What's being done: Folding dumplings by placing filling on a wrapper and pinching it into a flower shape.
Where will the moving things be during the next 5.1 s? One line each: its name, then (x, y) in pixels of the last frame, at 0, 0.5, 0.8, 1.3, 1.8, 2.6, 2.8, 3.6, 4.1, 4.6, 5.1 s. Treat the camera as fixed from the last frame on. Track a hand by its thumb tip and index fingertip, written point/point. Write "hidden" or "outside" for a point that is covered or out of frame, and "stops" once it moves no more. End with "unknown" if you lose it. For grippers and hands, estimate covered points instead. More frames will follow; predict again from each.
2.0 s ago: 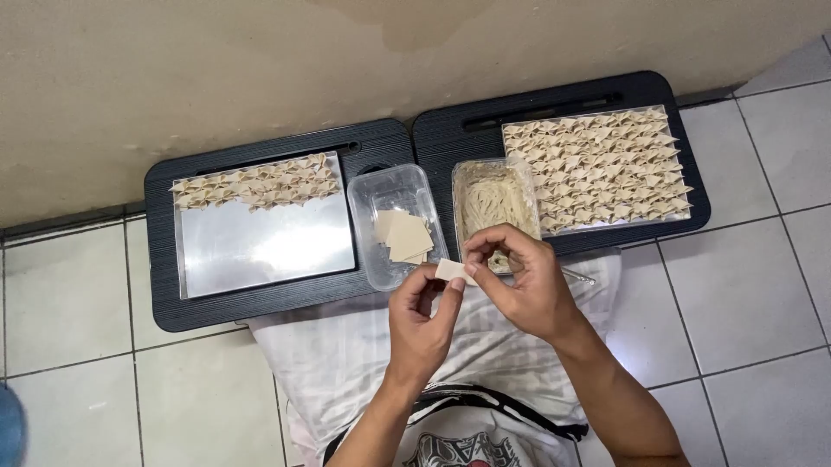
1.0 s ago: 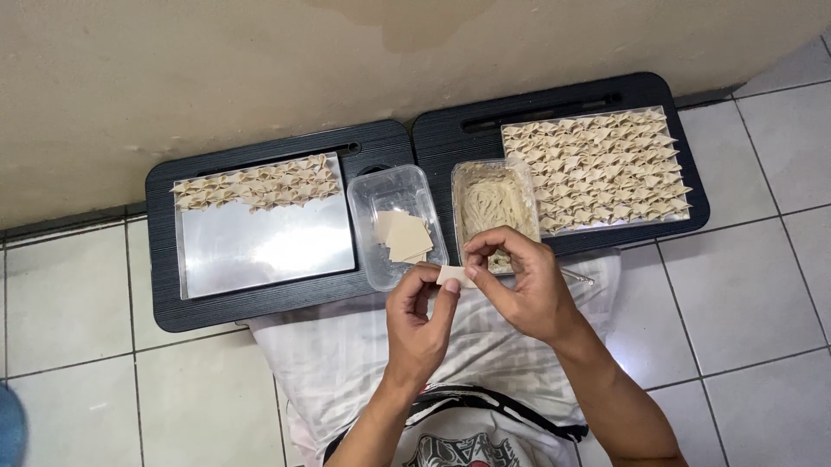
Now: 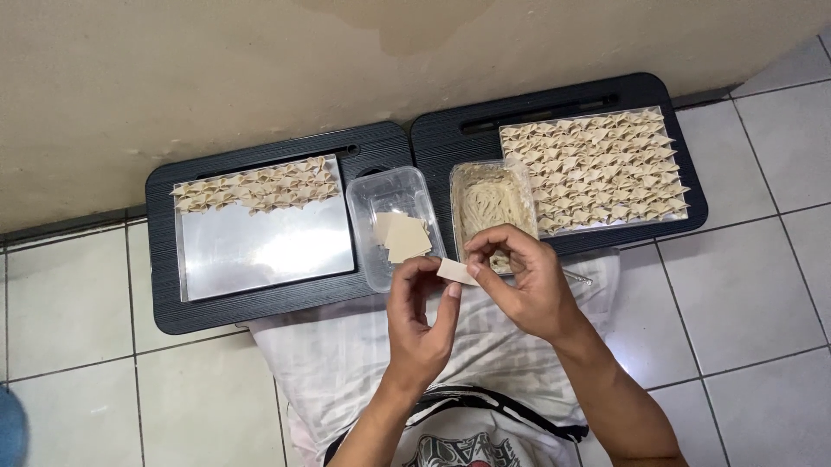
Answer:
dumpling wrapper folded into a flower: (456, 271) (456, 278) (464, 282) (463, 285) (465, 289) (469, 300) (470, 303) (471, 312) (458, 284) (448, 279) (443, 278)
left hand: (455, 285)/(442, 266) (452, 295)/(450, 285) (461, 305)/(461, 293) (463, 307)/(464, 297) (463, 312)/(468, 299) (460, 314)/(460, 305) (458, 315)/(461, 306) (461, 320)/(459, 312) (467, 306)/(457, 296) (443, 295)/(439, 290) (440, 295)/(433, 289)
right hand: (468, 268)/(466, 251) (472, 274)/(467, 255) (478, 279)/(474, 257) (478, 283)/(476, 261) (481, 289)/(478, 266) (479, 295)/(471, 271) (480, 298)/(469, 275) (479, 314)/(466, 283) (472, 289)/(469, 266) (466, 297)/(482, 267) (469, 293)/(478, 277)

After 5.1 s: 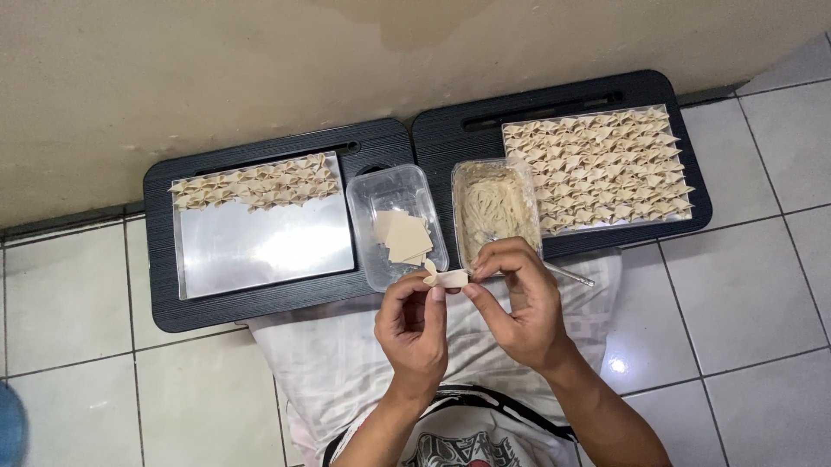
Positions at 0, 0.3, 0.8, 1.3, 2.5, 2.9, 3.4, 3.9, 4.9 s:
dumpling wrapper folded into a flower: (444, 276) (442, 276) (439, 278) (439, 280) (436, 288) (436, 289) (439, 296) (446, 299) (454, 313)
left hand: (441, 294)/(434, 287) (444, 294)/(435, 288) (441, 292)/(431, 287) (441, 296)/(431, 292) (436, 302)/(428, 291) (437, 298)/(427, 299) (445, 304)/(436, 303) (443, 301)/(439, 301) (447, 315)/(446, 307)
right hand: (470, 292)/(480, 276) (462, 296)/(468, 287) (451, 300)/(452, 293) (457, 295)/(455, 284) (457, 302)/(448, 295) (456, 291)/(438, 298) (456, 297)/(447, 297) (457, 300)/(457, 285) (465, 314)/(473, 287)

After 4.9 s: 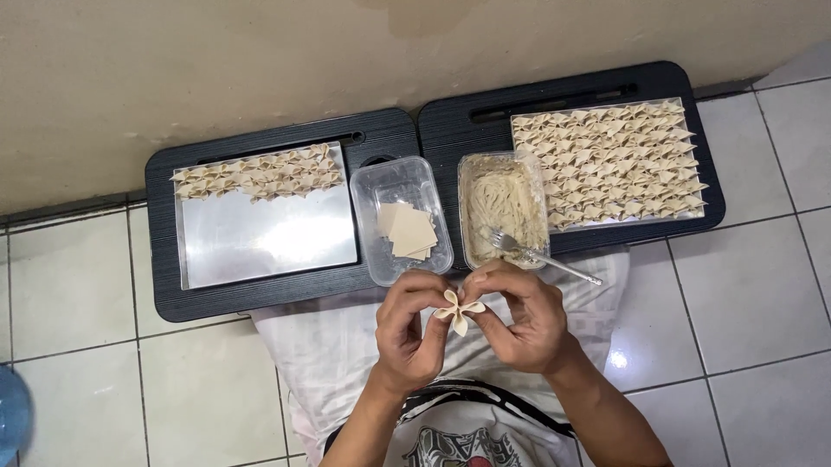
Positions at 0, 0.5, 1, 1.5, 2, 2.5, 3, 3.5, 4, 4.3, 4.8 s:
dumpling wrapper folded into a flower: (458, 310) (459, 311) (460, 312) (459, 313) (458, 314) (447, 310) (402, 297) (318, 287) (263, 205) (280, 194) (284, 192)
left hand: (451, 312)/(450, 304) (453, 314)/(452, 305) (452, 317)/(451, 307) (453, 316)/(450, 307) (451, 319)/(449, 308) (436, 317)/(438, 304) (394, 301)/(395, 293) (296, 283)/(301, 282) (249, 277)/(258, 268) (255, 274)/(265, 268) (261, 272)/(274, 269)
right hand: (470, 312)/(479, 284) (471, 313)/(483, 284) (470, 317)/(492, 281) (470, 317)/(489, 288) (466, 319)/(484, 296) (456, 317)/(471, 293) (406, 292)/(397, 287) (315, 282)/(313, 278) (262, 200)/(262, 199) (275, 191)/(274, 187) (279, 202)/(274, 186)

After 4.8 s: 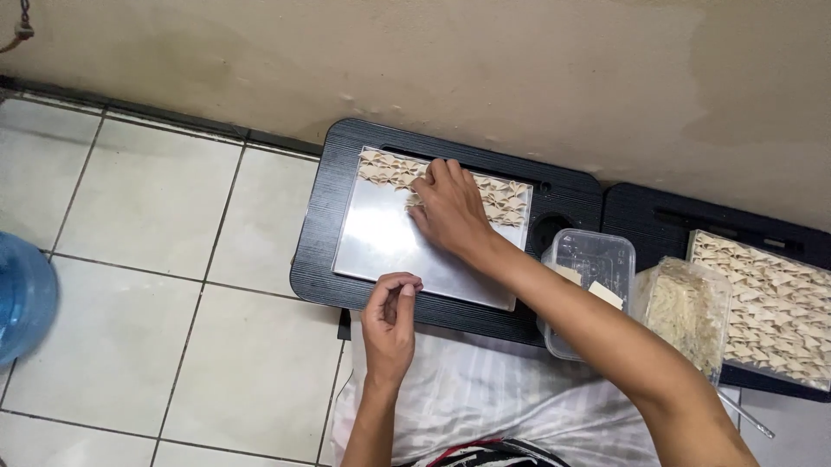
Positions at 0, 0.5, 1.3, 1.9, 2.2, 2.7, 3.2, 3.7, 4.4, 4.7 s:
square dumpling wrapper: (605, 296) (605, 296) (605, 296) (605, 296) (605, 296) (605, 296) (605, 296) (605, 296) (605, 296) (612, 316)
left hand: (410, 285)/(421, 285) (411, 288)/(420, 288) (486, 323)/(490, 316) (585, 344)/(584, 322) (581, 335)/(584, 314) (578, 336)/(581, 315) (581, 331)/(583, 314) (588, 334)/(588, 318) stops
right hand: (414, 209)/(419, 193) (423, 200)/(426, 187) (579, 303)/(582, 278) (597, 334)/(595, 311) (599, 334)/(597, 312) (609, 333)/(598, 315) (611, 335)/(602, 314) (616, 334)/(602, 314) (610, 331)/(600, 310) (607, 335)/(600, 313)

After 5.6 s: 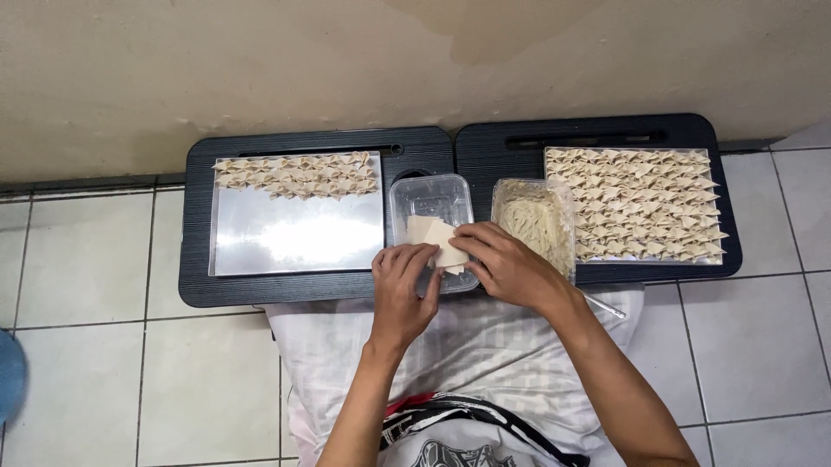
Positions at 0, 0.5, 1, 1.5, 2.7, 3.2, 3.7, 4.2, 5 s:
square dumpling wrapper: (447, 245) (441, 239) (460, 266) (468, 266) (473, 277) (475, 279) (474, 273) stops
metal fork: (588, 296) (588, 296) (588, 296) (571, 286) (578, 277) (590, 258) (591, 260) (592, 284) (591, 286)
left hand: (442, 268)/(442, 247) (439, 260)/(441, 250) (424, 253)/(476, 275) (459, 264)/(476, 275) (467, 272)/(479, 275) (469, 275)/(474, 279) (467, 269)/(476, 275) (467, 271)/(481, 277) (464, 274)/(479, 282)
right hand: (468, 262)/(452, 245) (460, 254)/(452, 248) (481, 264)/(470, 260) (563, 297)/(562, 273) (583, 283)/(562, 282) (588, 274)/(575, 269) (598, 275)/(579, 271) (587, 292)/(566, 282) (583, 292)/(561, 283)

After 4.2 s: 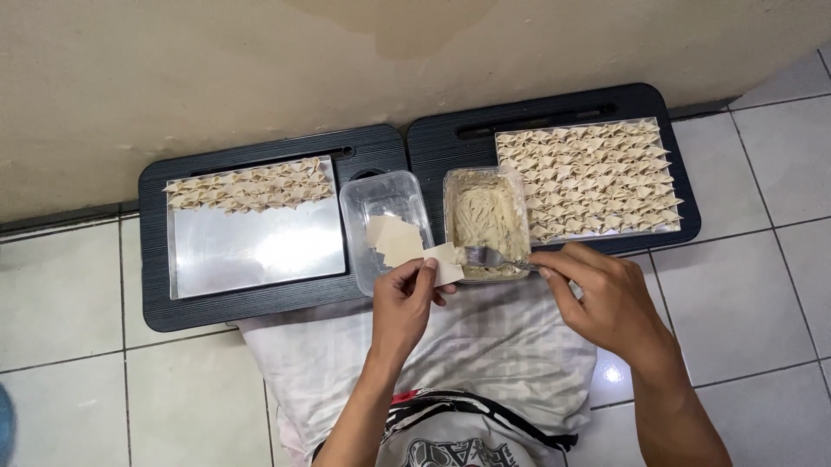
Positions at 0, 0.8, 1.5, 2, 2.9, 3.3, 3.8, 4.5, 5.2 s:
square dumpling wrapper: (443, 265) (438, 266) (446, 269) (446, 267) (439, 266) (440, 266) (441, 265) (426, 258) (432, 264)
metal fork: (526, 266) (522, 268) (520, 275) (515, 270) (520, 275) (521, 276) (517, 272) (547, 258) (535, 244)
left hand: (433, 264)/(448, 268) (428, 267)/(445, 274) (434, 272)/(450, 275) (434, 272)/(450, 279) (431, 278)/(448, 285) (431, 275)/(448, 281) (429, 274)/(448, 274) (414, 264)/(432, 263) (422, 268)/(437, 265)
right hand: (549, 271)/(529, 264) (545, 272)/(523, 265) (577, 292)/(534, 273) (571, 291)/(537, 265) (576, 300)/(538, 275) (573, 298)/(532, 275) (574, 302)/(533, 271) (591, 276)/(571, 257) (540, 243)/(532, 241)

